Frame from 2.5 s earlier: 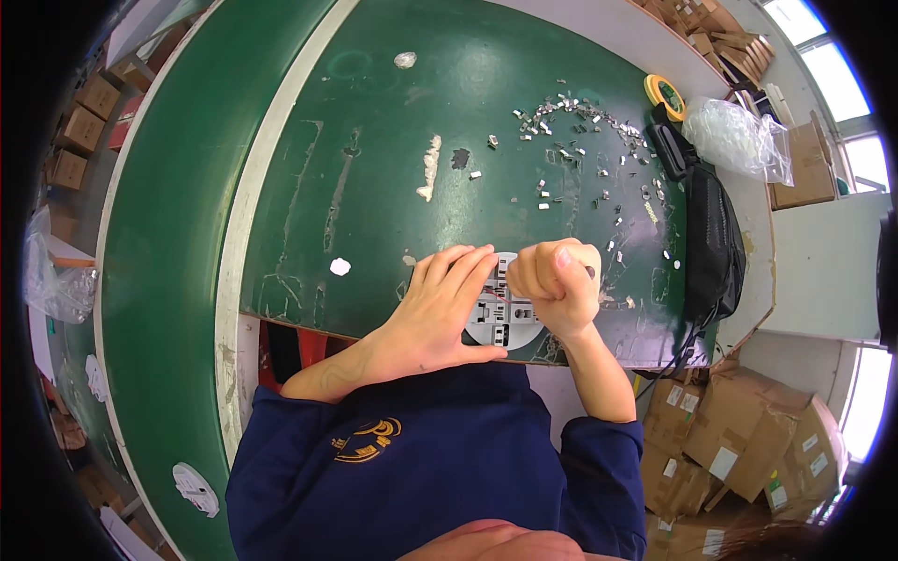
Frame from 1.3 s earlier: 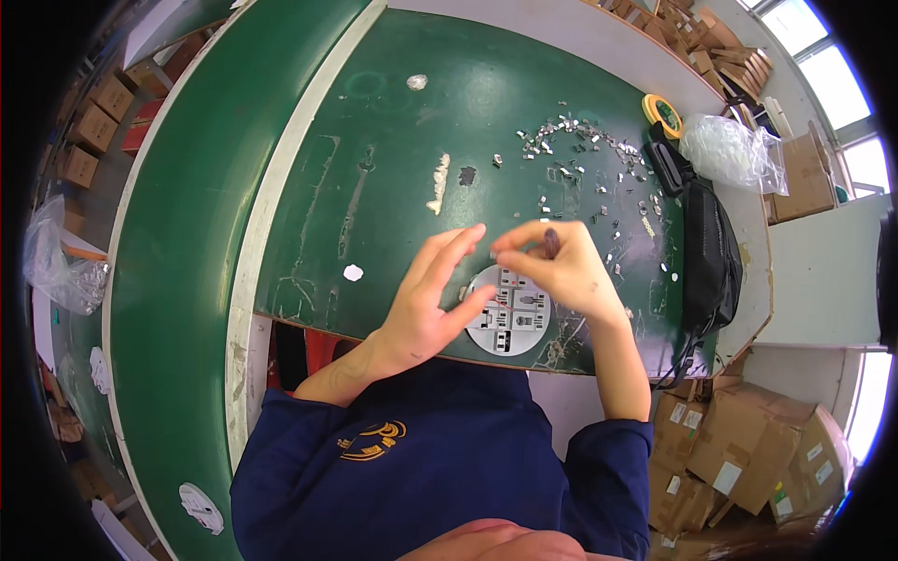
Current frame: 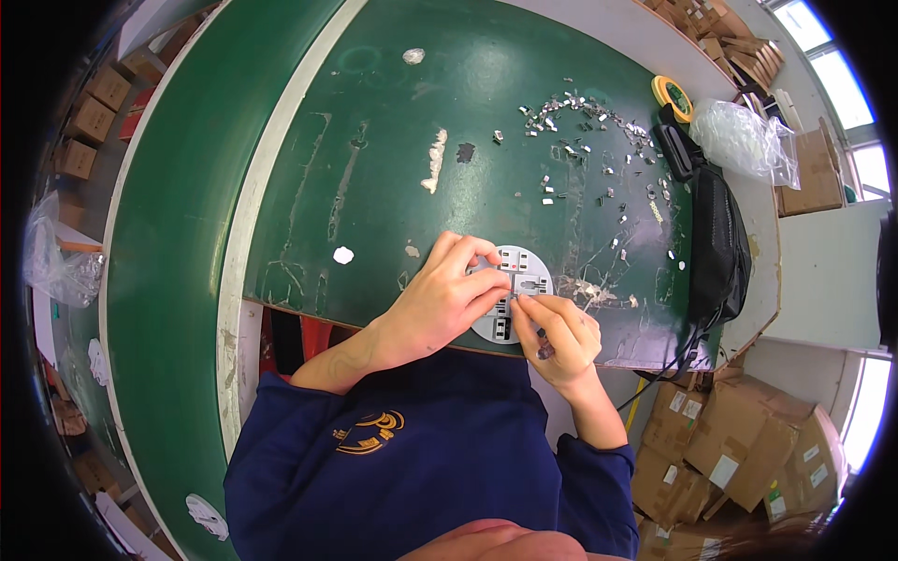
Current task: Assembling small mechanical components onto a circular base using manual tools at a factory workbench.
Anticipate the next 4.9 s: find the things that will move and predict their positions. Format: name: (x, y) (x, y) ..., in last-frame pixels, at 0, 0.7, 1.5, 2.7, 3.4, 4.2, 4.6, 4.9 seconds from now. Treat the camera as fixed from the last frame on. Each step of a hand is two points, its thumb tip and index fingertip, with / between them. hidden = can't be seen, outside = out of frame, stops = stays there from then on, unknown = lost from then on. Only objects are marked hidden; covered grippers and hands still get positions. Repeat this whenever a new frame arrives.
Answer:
round gray plastic base: (505, 295) (503, 295) (501, 294) (501, 292) (342, 180) (195, 134) stops
small purple-handled screwdriver: (544, 346) (554, 321) (537, 300) (558, 304) (640, 304) (624, 319) (615, 307) (575, 235)
left hand: (500, 296)/(504, 286) (495, 298)/(498, 287) (488, 294)/(489, 281) (505, 338)/(502, 241) (379, 223)/(314, 147) (316, 27)/(299, 8) (306, 11)/outside outside
right hand: (515, 303)/(524, 299) (520, 301)/(526, 291) (511, 293)/(516, 289) (523, 286)/(540, 315) (621, 272)/(608, 313) (597, 281)/(598, 324) (574, 269)/(577, 291) (558, 224)/(558, 208)

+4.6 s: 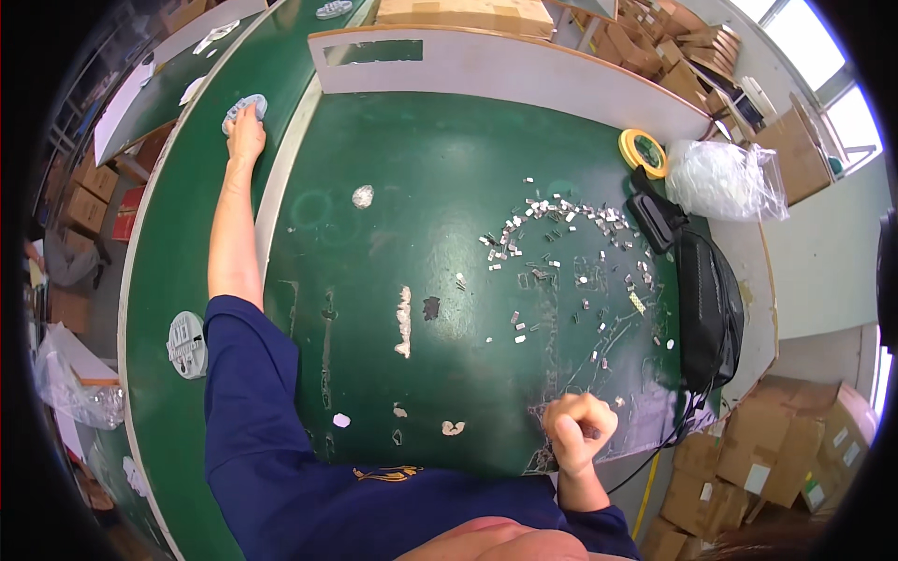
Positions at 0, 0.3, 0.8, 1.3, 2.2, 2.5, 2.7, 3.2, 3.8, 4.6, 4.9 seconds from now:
round gray plastic base: (246, 112) (283, 96) (465, 413) (478, 456) (490, 453) (490, 451) (489, 450) (485, 451) (483, 449) (483, 450) (488, 445)
small purple-handled screwdriver: (591, 433) (551, 361) (535, 346) (582, 406) (556, 416) (550, 412) (546, 408) (533, 428) (531, 438) (544, 416) (564, 433)
small metal clip: hidden hidden hidden (523, 398) (510, 414) (500, 419) (498, 417) (489, 428) (488, 425) hidden hidden
left hand: (255, 126)/(253, 108) (271, 110)/(278, 101) (404, 394)/(428, 399) (454, 429)/(477, 395) (485, 432)/(490, 423) (489, 432)/(490, 426) (490, 432)/(491, 425) (479, 433)/(478, 429) (477, 432)/(474, 427) (482, 445)/(478, 419) (498, 471)/(485, 402)
right hand: (549, 407)/(554, 423) (533, 353)/(531, 338) (529, 339)/(525, 326) (531, 395)/(531, 385) (519, 415)/(517, 409) (511, 416)/(508, 413) (506, 416)/(505, 414) (500, 428)/(501, 424) (502, 427)/(501, 423) (508, 411)/(518, 422) (537, 422)/(539, 446)

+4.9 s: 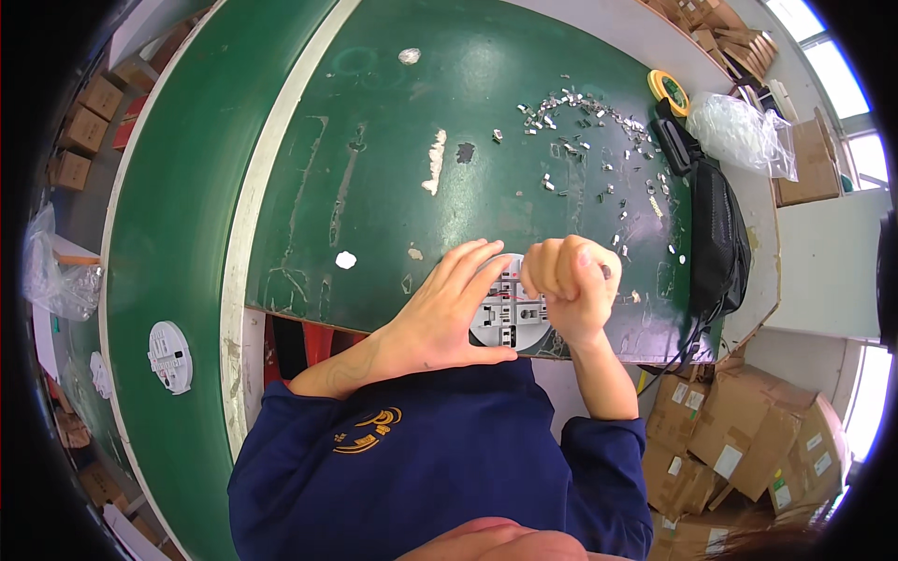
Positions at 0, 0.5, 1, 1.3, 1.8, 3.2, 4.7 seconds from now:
small purple-handled screwdriver: (605, 272) (583, 278) (597, 206) (589, 205) (571, 310) (551, 311) (529, 316)
small metal clip: hidden hidden (558, 194) (565, 193) (526, 288) (506, 297) (496, 293)
right hand: (582, 245)/(572, 296) (546, 249)/(546, 298) (572, 192)/(573, 192) (569, 200)/(567, 190) (534, 294)/(536, 283) (515, 300)/(516, 292) (512, 303)/(511, 297)

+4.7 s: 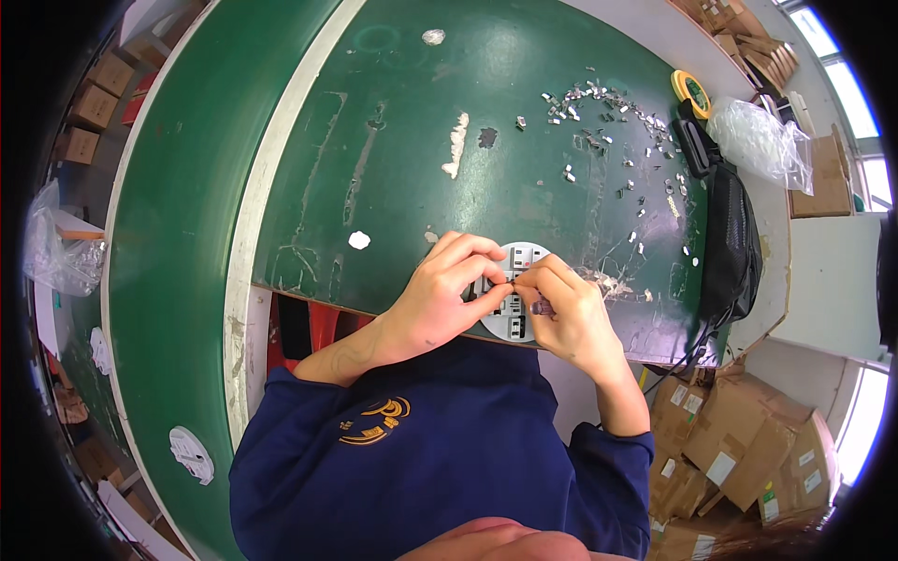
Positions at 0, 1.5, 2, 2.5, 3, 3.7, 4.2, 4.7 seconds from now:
round gray plastic base: (516, 292) (519, 292) (509, 284) (183, 137) (180, 170) stops
round gray plastic base: hidden (273, 7) (273, 7) (273, 7) (288, 8) (459, 70) (525, 287) (525, 287)
small purple-handled screwdriver: (543, 307) (609, 301) (637, 314) (653, 323) (603, 234) (589, 170) (626, 272) (591, 293)
small metal clip: hidden hidden hidden hidden hidden hidden (571, 250) (543, 276)
left hand: (499, 289)/(495, 281) (510, 339)/(522, 239) (500, 325)/(506, 220) (270, 101)/(211, 91) (323, 26)/(258, 21) (440, 138)/(433, 37) (498, 316)/(548, 245) (520, 279)/(521, 272)
right hand: (526, 293)/(526, 286) (581, 268)/(573, 312) (618, 290)/(589, 325) (641, 294)/(614, 328) (568, 214)/(570, 210) (561, 163)/(566, 163) (575, 256)/(574, 246) (556, 280)/(556, 274)

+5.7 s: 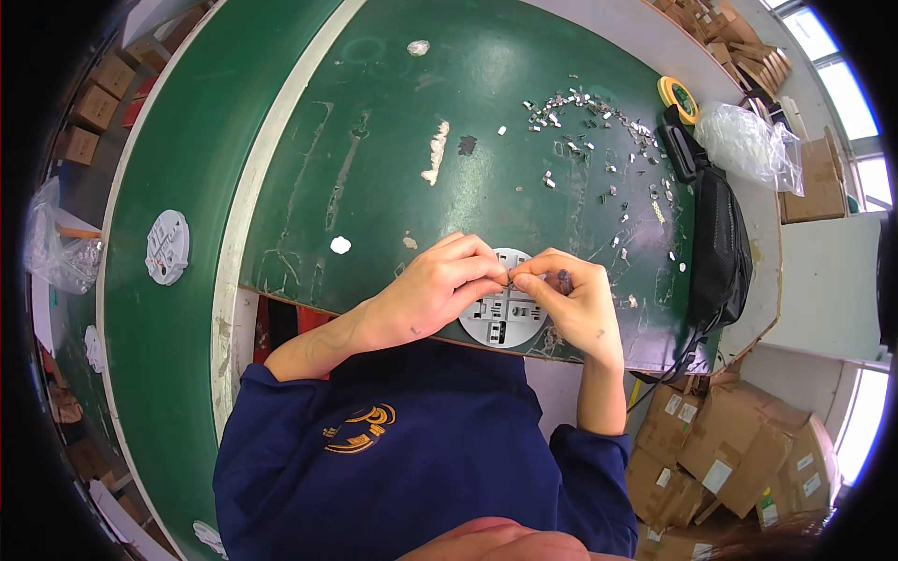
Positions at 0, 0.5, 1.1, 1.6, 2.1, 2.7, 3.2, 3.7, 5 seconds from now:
small purple-handled screwdriver: (563, 280) (564, 271) (568, 280) (548, 298) (517, 325) (613, 271) (585, 275) (582, 196) (583, 303)
left hand: (495, 290)/(501, 283) (494, 288)/(502, 282) (497, 300)/(498, 288) (490, 289)/(494, 276) (491, 291)/(495, 278) (498, 348)/(504, 251) (498, 350)/(503, 250) (495, 342)/(495, 240) (505, 290)/(508, 273)
right hand: (518, 278)/(515, 274) (516, 276)/(514, 276) (520, 281)/(518, 280) (518, 282)/(518, 276) (517, 311)/(508, 286) (598, 237)/(578, 296) (560, 238)/(551, 298) (562, 180)/(568, 174) (531, 290)/(531, 277)

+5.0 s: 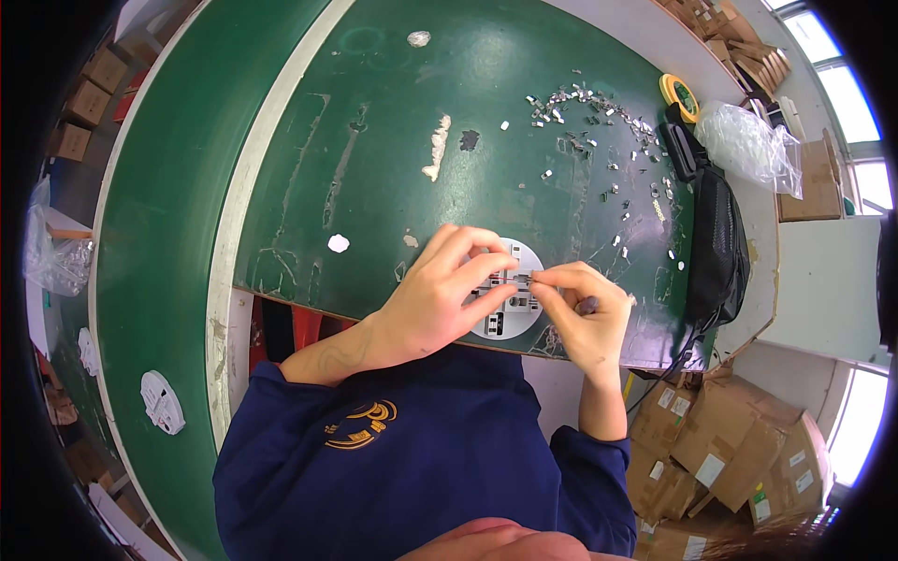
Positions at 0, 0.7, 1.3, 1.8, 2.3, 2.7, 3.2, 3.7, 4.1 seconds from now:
round gray plastic base: (500, 289) (501, 287) (498, 288) (496, 288) (499, 288) (498, 289) (499, 286) (338, 115) (192, 131)
small purple-handled screwdriver: (586, 304) (560, 327) (547, 310) (522, 295) (518, 297) (609, 295) (571, 308) (654, 313) (643, 314)
small metal clip: (525, 278) (517, 283) (503, 284) hidden hidden hidden hidden hidden hidden
left hand: (508, 290)/(512, 273) (499, 289)/(502, 278) (486, 289)/(491, 278) (482, 286)/(486, 275) (480, 285)/(485, 271) (494, 330)/(502, 240) (494, 338)/(503, 236) (357, 160)/(288, 85) (272, 75)/(229, 66)
right hand: (534, 290)/(535, 277) (518, 295)/(528, 284) (514, 288)/(515, 282) (508, 285)/(508, 279) (511, 282)/(512, 280) (579, 261)/(568, 311) (547, 269)/(537, 313) (641, 281)/(618, 318) (626, 282)/(611, 322)

